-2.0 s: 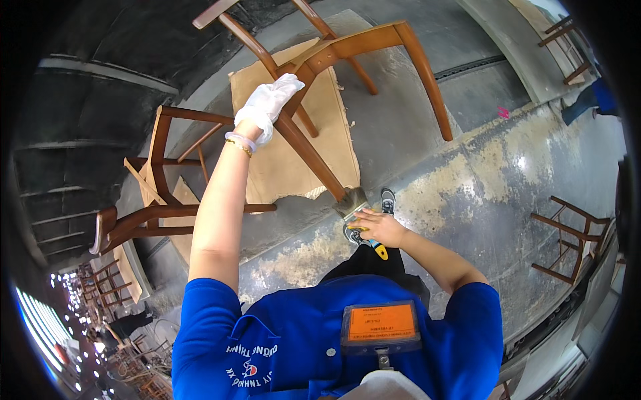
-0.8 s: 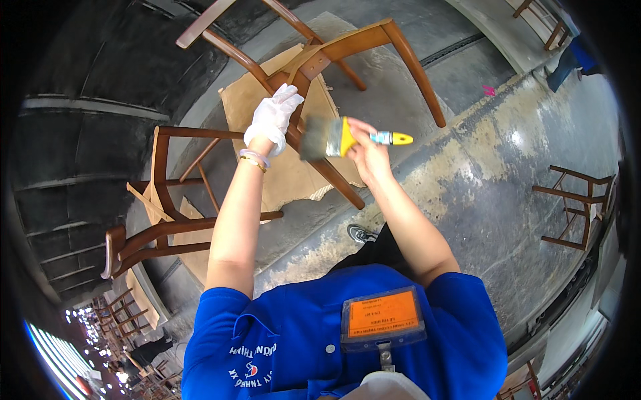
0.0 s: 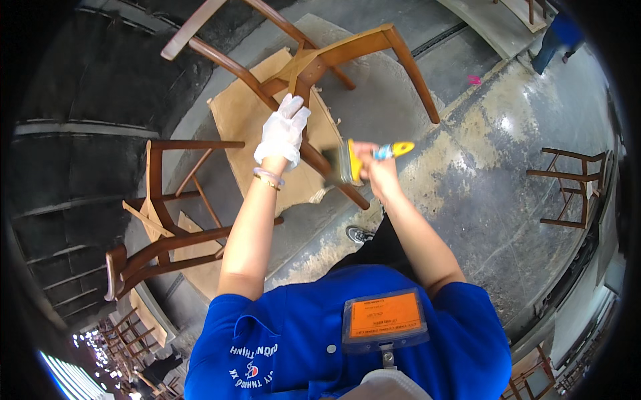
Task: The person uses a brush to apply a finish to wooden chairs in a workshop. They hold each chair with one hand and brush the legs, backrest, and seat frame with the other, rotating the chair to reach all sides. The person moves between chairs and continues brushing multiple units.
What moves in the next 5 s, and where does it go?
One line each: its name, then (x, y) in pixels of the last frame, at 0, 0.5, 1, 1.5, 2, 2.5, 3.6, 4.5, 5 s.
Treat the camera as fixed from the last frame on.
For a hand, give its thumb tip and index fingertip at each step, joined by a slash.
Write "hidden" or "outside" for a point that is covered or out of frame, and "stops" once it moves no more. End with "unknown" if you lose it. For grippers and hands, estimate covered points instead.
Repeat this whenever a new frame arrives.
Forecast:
wooden chair frame with X-shaped seat support: (302, 72) (311, 74) (316, 82) (297, 95) (306, 92) (338, 57) (300, 76) (297, 73) (300, 66)
yellow-handled paintbrush: (359, 160) (436, 196) (451, 201) (462, 161) (455, 145) (456, 120) (443, 110) (421, 61) (443, 97)
left hand: (305, 114)/(301, 102) (325, 126)/(328, 127) (333, 111)/(335, 112) (332, 90)/(334, 91) (344, 75)/(343, 78) (313, 105)/(280, 98) (183, 93)/(194, 102) (179, 81)/(189, 92) (183, 75)/(196, 85)
right hand: (357, 153)/(355, 150) (438, 191)/(438, 187) (452, 193)/(452, 191) (464, 154)/(463, 152) (455, 139)/(455, 136) (461, 119)/(457, 110) (439, 94)/(440, 94) (422, 59)/(422, 56) (437, 86)/(442, 89)

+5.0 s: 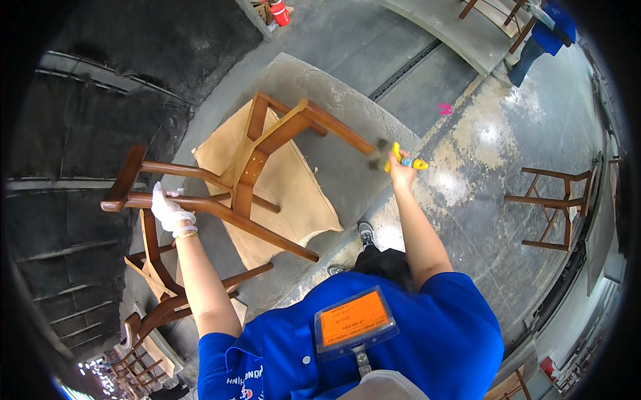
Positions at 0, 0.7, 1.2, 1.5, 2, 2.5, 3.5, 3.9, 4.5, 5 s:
wooden chair frame with X-shaped seat support: (248, 163) (246, 167) (245, 167) (243, 166) (242, 167) (247, 166) (246, 177) (251, 168) (249, 170) (220, 202)
yellow-handled paintbrush: (395, 159) (404, 155) (282, 174) (294, 164) (266, 188) (264, 197) (315, 226) (219, 199) (361, 242) (415, 253)
left hand: (155, 184)/(167, 193) (162, 184)/(173, 190) (168, 181)/(177, 184) (167, 180)/(181, 184) (171, 175)/(183, 179) (176, 174)/(188, 180) (157, 176)/(161, 177) (153, 172)/(157, 175) (141, 173)/(140, 180) (180, 227)/(184, 222)
right hand: (387, 150)/(395, 150) (400, 155)/(408, 141) (292, 181)/(275, 179) (297, 168)/(284, 165) (277, 197)/(272, 202) (266, 204)/(270, 206) (318, 224)/(321, 221) (219, 205)/(222, 204) (358, 238)/(357, 238) (418, 248)/(419, 247)

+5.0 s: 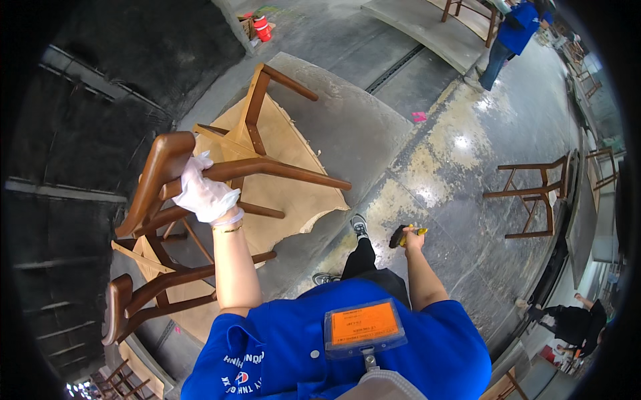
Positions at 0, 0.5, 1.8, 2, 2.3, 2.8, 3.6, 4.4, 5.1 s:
wooden chair frame with X-shaped seat support: (240, 148) (275, 119) (268, 132) (259, 132) (249, 123) (239, 122) (230, 125) (237, 119) (232, 124)
yellow-handled paintbrush: (406, 235) (395, 148) (374, 182) (353, 158) (360, 170) (344, 147) (144, 91) outside (148, 48)
left hand: (200, 163)/(204, 161) (313, 105)/(303, 105) (167, 119)/(174, 141) (159, 105)/(165, 125) (156, 95)/(160, 109) (157, 96)/(164, 108) (168, 96)/(173, 101) (173, 96)/(176, 103) (182, 96)/(188, 100)
right hand: (407, 230)/(409, 229) (392, 150)/(396, 149) (371, 177)/(370, 177) (344, 156)/(342, 156) (357, 172)/(360, 169) (342, 150)/(346, 149) (154, 104)/(152, 106) outside (154, 63)/(144, 65)

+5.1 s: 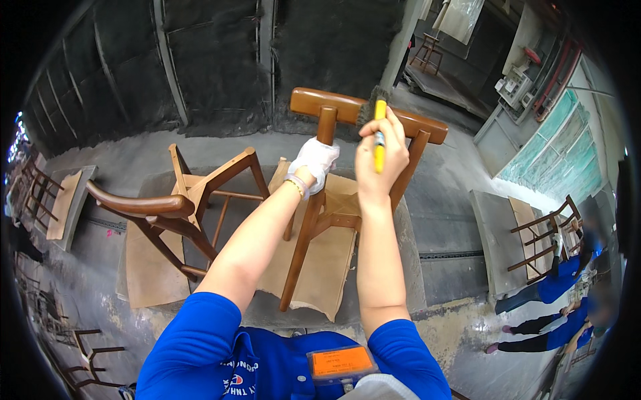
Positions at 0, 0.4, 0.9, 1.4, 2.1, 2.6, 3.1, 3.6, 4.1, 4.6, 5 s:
wooden chair frame with X-shaped seat support: (339, 203) (332, 207) (338, 208) (338, 208) (340, 208) (341, 206) (342, 210) (348, 208) (353, 203) (357, 202) (359, 201)
yellow-handled paintbrush: (380, 122) (337, 114) (420, 138) (306, 238) (284, 298) (286, 333) (345, 247) (402, 250) (388, 317) (425, 218) (346, 223)
left hand: (335, 149)/(334, 156) (338, 153)/(335, 153) (342, 147)/(337, 150) (328, 96)/(340, 118) (351, 131)/(343, 141) (344, 122)/(342, 131) (348, 122)/(344, 131) (351, 123)/(345, 131) (340, 117)/(336, 122) (344, 120)/(342, 126) (350, 121)/(347, 126)
right hand: (370, 134)/(366, 127) (331, 126)/(328, 118) (405, 141)/(403, 138) (309, 247)/(303, 247) (290, 310)/(284, 307) (286, 335)/(284, 335) (345, 255)/(353, 256) (396, 255)/(400, 260) (392, 314)/(391, 314) (421, 219)/(423, 223) (336, 233)/(338, 234)

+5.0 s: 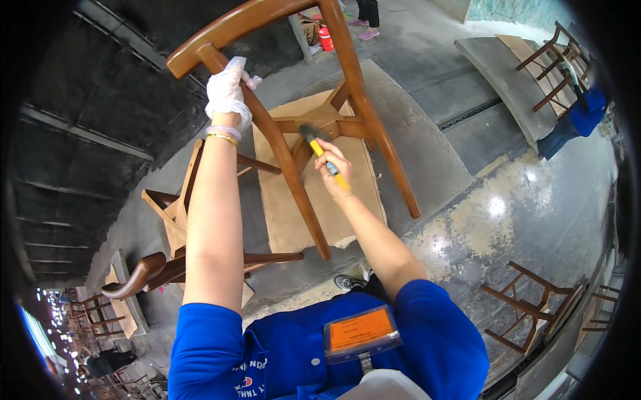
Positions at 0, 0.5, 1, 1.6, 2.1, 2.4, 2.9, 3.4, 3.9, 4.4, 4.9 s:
wooden chair frame with X-shaped seat support: (317, 124) (320, 128) (324, 125) (386, 123) (386, 122) (380, 127) (405, 146) (398, 125) (394, 116) stops
yellow-handled paintbrush: (320, 152) (344, 182) (472, 281) (500, 237) (478, 257) (488, 266) (473, 236) (476, 122) (459, 238) (464, 142) (452, 140)
left hand: (243, 59)/(245, 65) (250, 63)/(253, 74) (260, 91)/(261, 105) (460, 123)/(453, 120) (367, 151)/(344, 145) (331, 169)/(310, 161) (372, 211)/(353, 212) (353, 172)/(337, 164) (337, 150)/(331, 148) (338, 146)/(331, 143) (344, 140)/(336, 141)
right hand: (317, 168)/(318, 168) (343, 192)/(347, 191) (477, 277)/(478, 277) (497, 237)/(501, 231) (476, 257)/(479, 253) (490, 262)/(492, 260) (473, 236)/(473, 233) (477, 129)/(483, 127) (464, 226)/(463, 229) (466, 145)/(471, 147) (447, 148)/(448, 149)

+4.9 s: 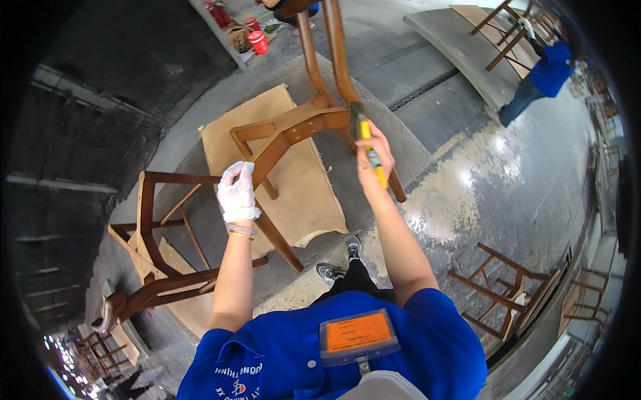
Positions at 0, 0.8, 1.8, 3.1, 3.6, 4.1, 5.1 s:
wooden chair frame with X-shaped seat support: (298, 124) (292, 131) (293, 130) (314, 132) (332, 150) (310, 128) (325, 120)
yellow-handled paintbrush: (367, 140) (272, 192) (302, 266) (331, 231) (413, 283) (434, 264) (432, 224)
left hand: (249, 165)/(244, 166) (224, 167)/(246, 168) (252, 166)/(259, 155) (278, 197)/(264, 181) (327, 193)/(326, 195) (338, 160)/(331, 167) (304, 203)/(294, 200)
right hand: (362, 150)/(362, 151) (270, 205)/(279, 206) (308, 274)/(306, 273) (328, 228)/(334, 222) (418, 279)/(419, 276) (437, 255)/(438, 255) (436, 220)/(440, 216)

